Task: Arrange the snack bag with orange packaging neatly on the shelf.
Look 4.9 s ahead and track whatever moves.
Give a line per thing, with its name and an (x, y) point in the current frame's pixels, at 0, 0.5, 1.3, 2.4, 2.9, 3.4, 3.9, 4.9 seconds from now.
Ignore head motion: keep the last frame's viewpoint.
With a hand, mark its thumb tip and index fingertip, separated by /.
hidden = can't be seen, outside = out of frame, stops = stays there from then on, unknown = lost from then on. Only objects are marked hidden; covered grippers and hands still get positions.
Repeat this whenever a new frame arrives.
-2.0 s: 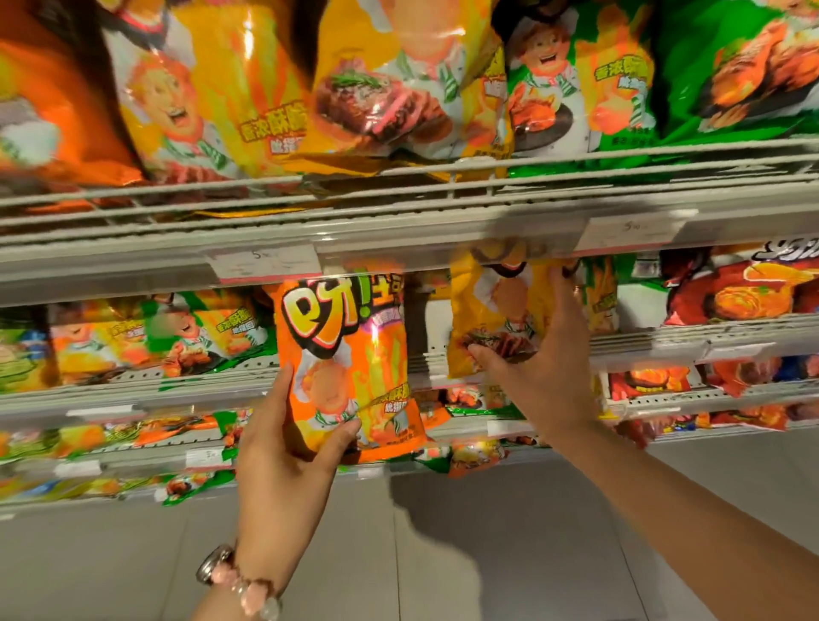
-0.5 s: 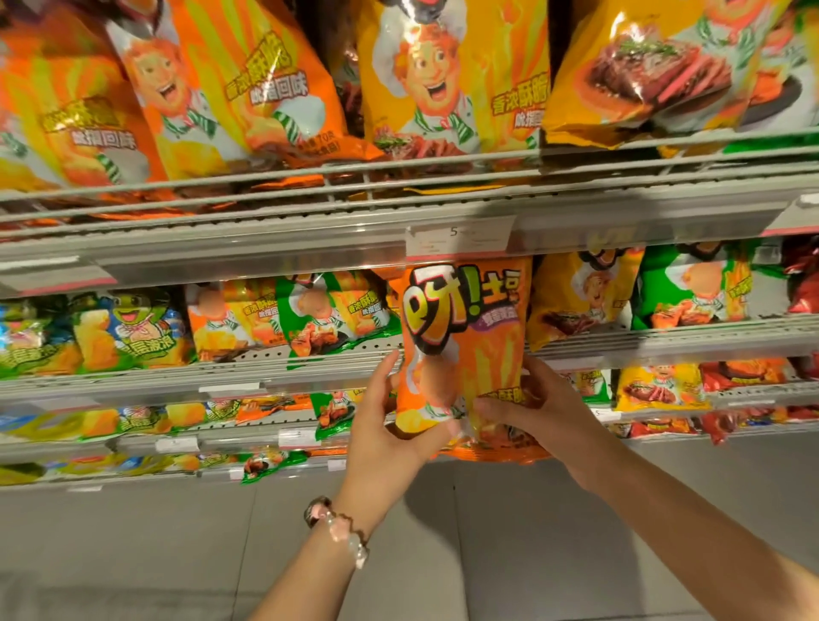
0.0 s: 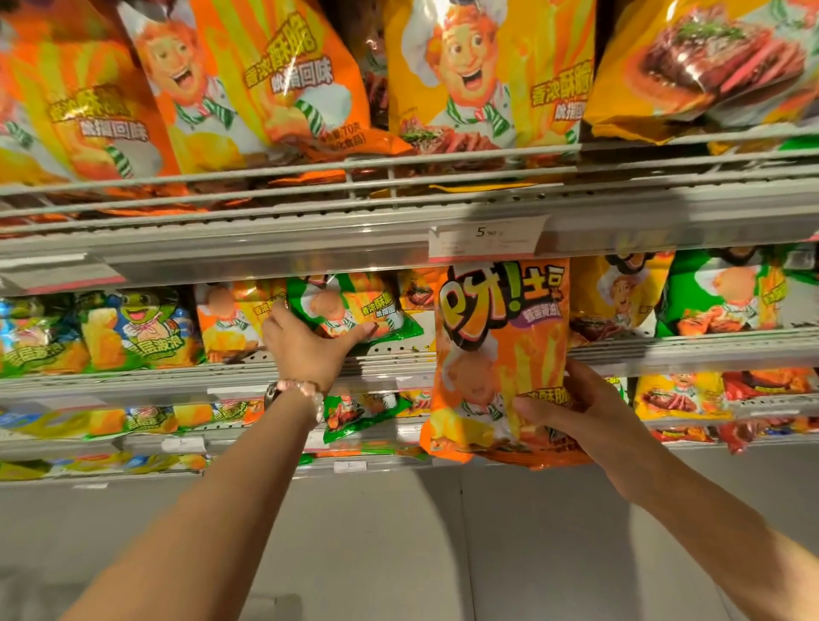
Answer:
orange potato snack bag: (502, 361) (501, 359) (432, 341) (397, 307) (387, 308) stops
green potato snack bag: (348, 310) (359, 304) (263, 365) (301, 383) (491, 360) (714, 353) outside outside
left hand: (370, 323)/(287, 301) (369, 298)/(312, 299) (281, 410)/(221, 370) (323, 457)/(257, 405) (535, 459)/(461, 386) (782, 450)/(668, 355) (675, 384)/(684, 276) (604, 317)/(687, 281)
right hand: (519, 410)/(518, 357) (515, 409)/(520, 359) (434, 351)/(467, 309) (390, 311)/(412, 282) (490, 409)/(531, 337) (709, 370)/(738, 320) outside outside

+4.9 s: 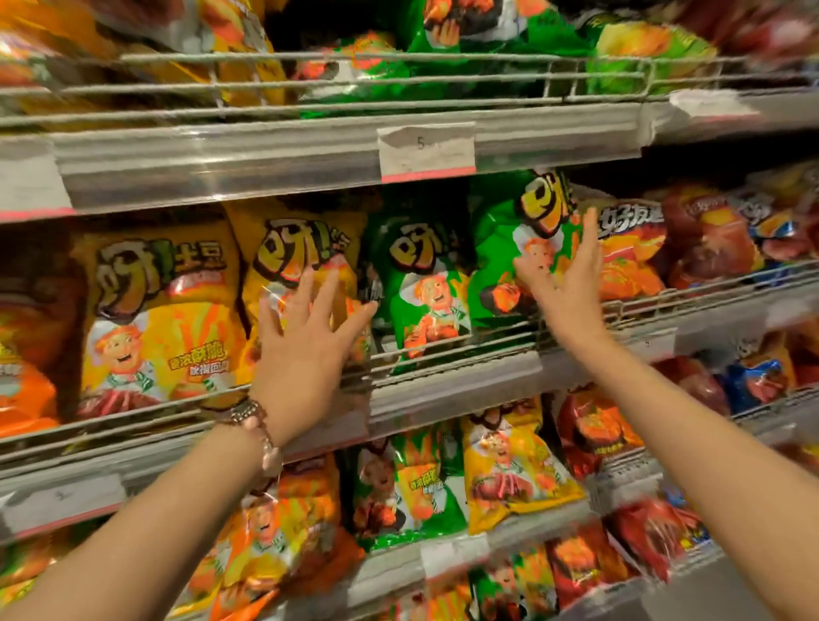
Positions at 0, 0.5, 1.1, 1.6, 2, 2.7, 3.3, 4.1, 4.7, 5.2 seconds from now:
yellow steak-flavor snack bag: (512, 464) (512, 464) (512, 464) (503, 457) (498, 457) (460, 487) (402, 509) (284, 511) (290, 516) (290, 516)
orange potato snack bag: (292, 531) (292, 531) (292, 531) (292, 531) (292, 531) (297, 537) (236, 564) outside outside (162, 612)
green potato snack bag: (9, 617) (9, 617) (9, 617) (9, 617) (9, 617) (9, 617) (9, 617) (9, 617) (9, 617) (17, 590)
left hand: (325, 358)/(370, 286) (382, 405)/(394, 332) (376, 451)/(380, 360) (419, 573)/(412, 477) (413, 573)/(406, 466) (331, 547)/(246, 484) (265, 570)/(179, 498) outside/(11, 559) outside/(62, 582) outside
right hand: (510, 263)/(580, 215) (497, 290)/(542, 214) (520, 286)/(549, 241) (491, 482)/(518, 411) (490, 477)/(515, 416) (466, 500)/(479, 441) (406, 520)/(420, 461) (284, 516)/(316, 482) (184, 596)/(209, 519) (199, 609)/(224, 521)

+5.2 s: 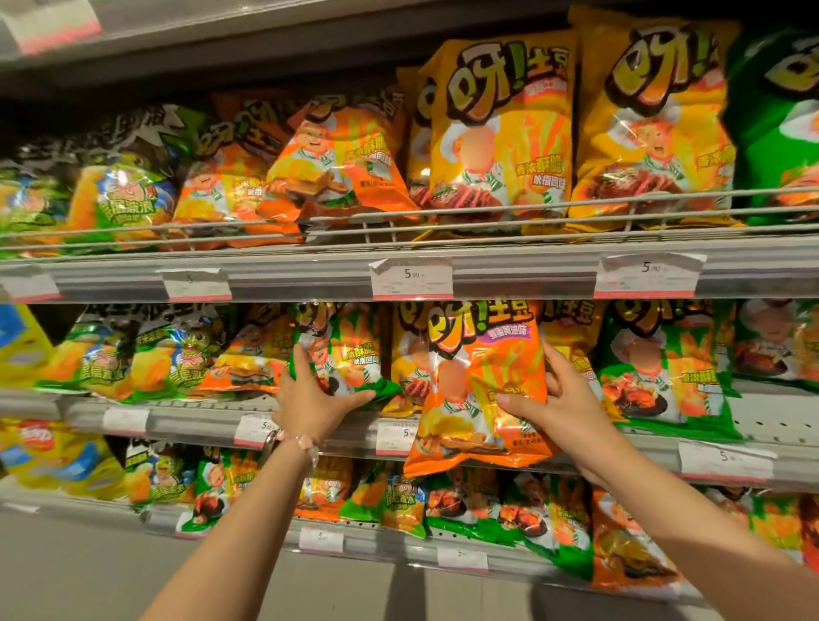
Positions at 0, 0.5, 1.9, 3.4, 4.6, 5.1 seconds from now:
orange potato snack bag: (484, 384) (447, 373) hidden (342, 353) stops
green potato snack bag: (342, 352) (309, 352) (347, 389) outside (798, 359) (809, 355)
left hand: (374, 389)/(300, 341) (335, 381)/(260, 339) (371, 471)/(287, 364) (662, 458)/(661, 353) (655, 456)/(655, 354) (604, 485)/(614, 400)
right hand: (493, 400)/(519, 338) (456, 376)/(494, 327) (365, 357)/(403, 328) outside (764, 408)/(810, 348) (701, 538)/(678, 521)

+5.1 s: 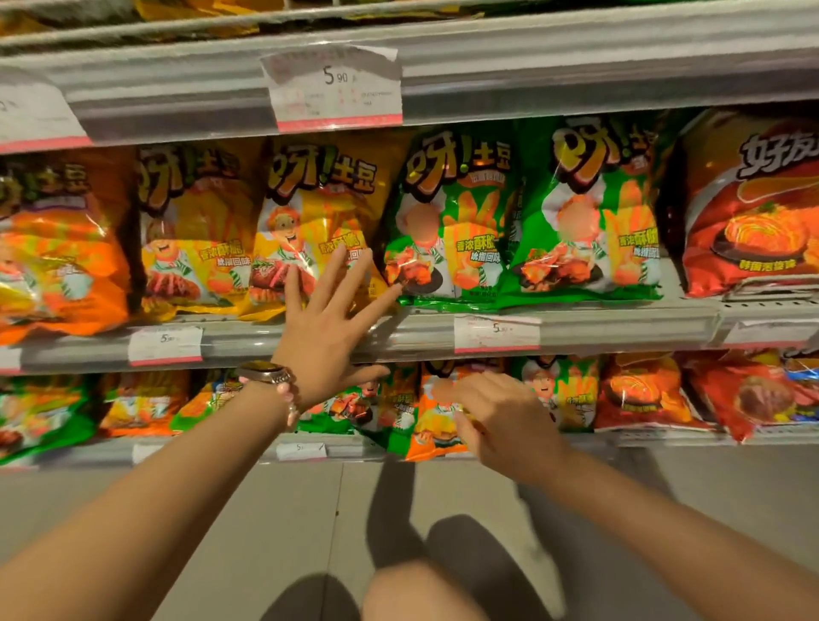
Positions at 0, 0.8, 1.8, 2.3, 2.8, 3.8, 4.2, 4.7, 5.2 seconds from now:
orange potato snack bag: (445, 412) (455, 405) (271, 429) (232, 429) (273, 410) (224, 390) (220, 387) (210, 382) (210, 382)
green chip bag with cartoon frog: (211, 397) (211, 397) (211, 397) (211, 397) (240, 390) (119, 400) (119, 400) (136, 399) (170, 390)
green potato snack bag: (41, 416) (41, 416) (41, 416) (41, 416) (41, 416) (41, 416) (41, 416) (41, 416) (54, 396)
left hand: (383, 369)/(391, 278) (349, 349)/(393, 289) (261, 411)/(279, 391) (218, 427)/(235, 404) (229, 403)/(206, 383) (87, 414)/(63, 393) (74, 419)/(57, 393) (83, 428)/(64, 387) (53, 411)/(5, 414)
right hand: (459, 409)/(446, 395) (446, 410)/(469, 382) (267, 439)/(290, 381) (225, 467)/(263, 413) (275, 432)/(299, 393) (222, 391)/(248, 388) (228, 393)/(242, 399) (76, 410)/(133, 378) (122, 388)/(165, 376)

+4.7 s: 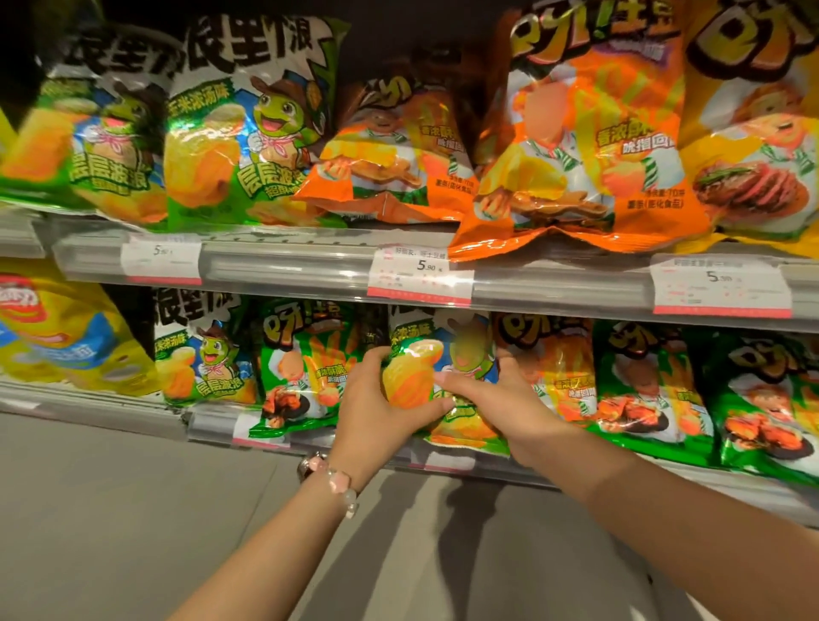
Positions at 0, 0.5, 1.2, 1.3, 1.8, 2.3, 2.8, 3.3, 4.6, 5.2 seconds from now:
green chip bag with cartoon frog: (442, 378) (474, 372) (403, 355) (388, 355) (372, 360) (299, 366) (299, 366) hidden hidden hidden
green potato snack bag: (307, 369) (315, 361) (269, 375) (259, 375) (254, 371) (393, 380) (733, 411) outside outside outside
left hand: (451, 403)/(400, 346) (347, 377)/(271, 374) (275, 411)/(218, 366) (266, 415)/(211, 372) (265, 400)/(205, 357) (413, 401)/(345, 340) outside/(694, 350) outside outside outside
right hand: (433, 377)/(468, 348) (479, 356)/(512, 350) (382, 347)/(416, 347) (360, 344)/(396, 347) (334, 347)/(376, 350) (390, 340)/(418, 352) (745, 379)/(740, 354) outside outside outside

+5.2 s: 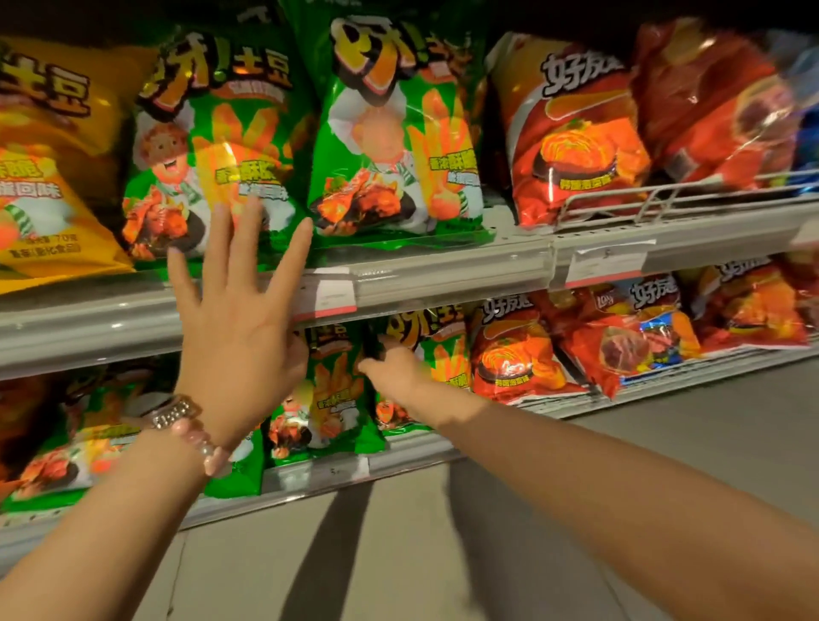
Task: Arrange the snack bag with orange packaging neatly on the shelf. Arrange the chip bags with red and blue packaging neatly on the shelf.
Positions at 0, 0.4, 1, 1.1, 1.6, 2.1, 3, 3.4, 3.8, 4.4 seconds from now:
red Lay's chip bag: (612, 343) (612, 343) (597, 338) (594, 337) (615, 340) (631, 340) (619, 335) (598, 342) (543, 365) (627, 345)
red-orange kimchi chip bag: (749, 305) (749, 305) (749, 305) (749, 305) (749, 305) (749, 305) (762, 297) (722, 310) (596, 327) hidden
left hand: (281, 341)/(296, 222) (536, 395)/(524, 337) (624, 334)/(578, 334) (620, 339)/(575, 339) (644, 310)/(599, 320) (643, 312)/(621, 317) (638, 296)/(596, 308) (615, 298)/(576, 308) (557, 337)/(528, 339) (648, 315)/(593, 316)
right hand: (361, 360)/(373, 358) (577, 320)/(575, 293) (621, 330)/(615, 310) (619, 336)/(612, 320) (639, 335)/(636, 316) (713, 311)/(714, 287) (758, 280)/(773, 255) (707, 287)/(729, 289) (585, 312)/(600, 310) (664, 292)/(643, 281)

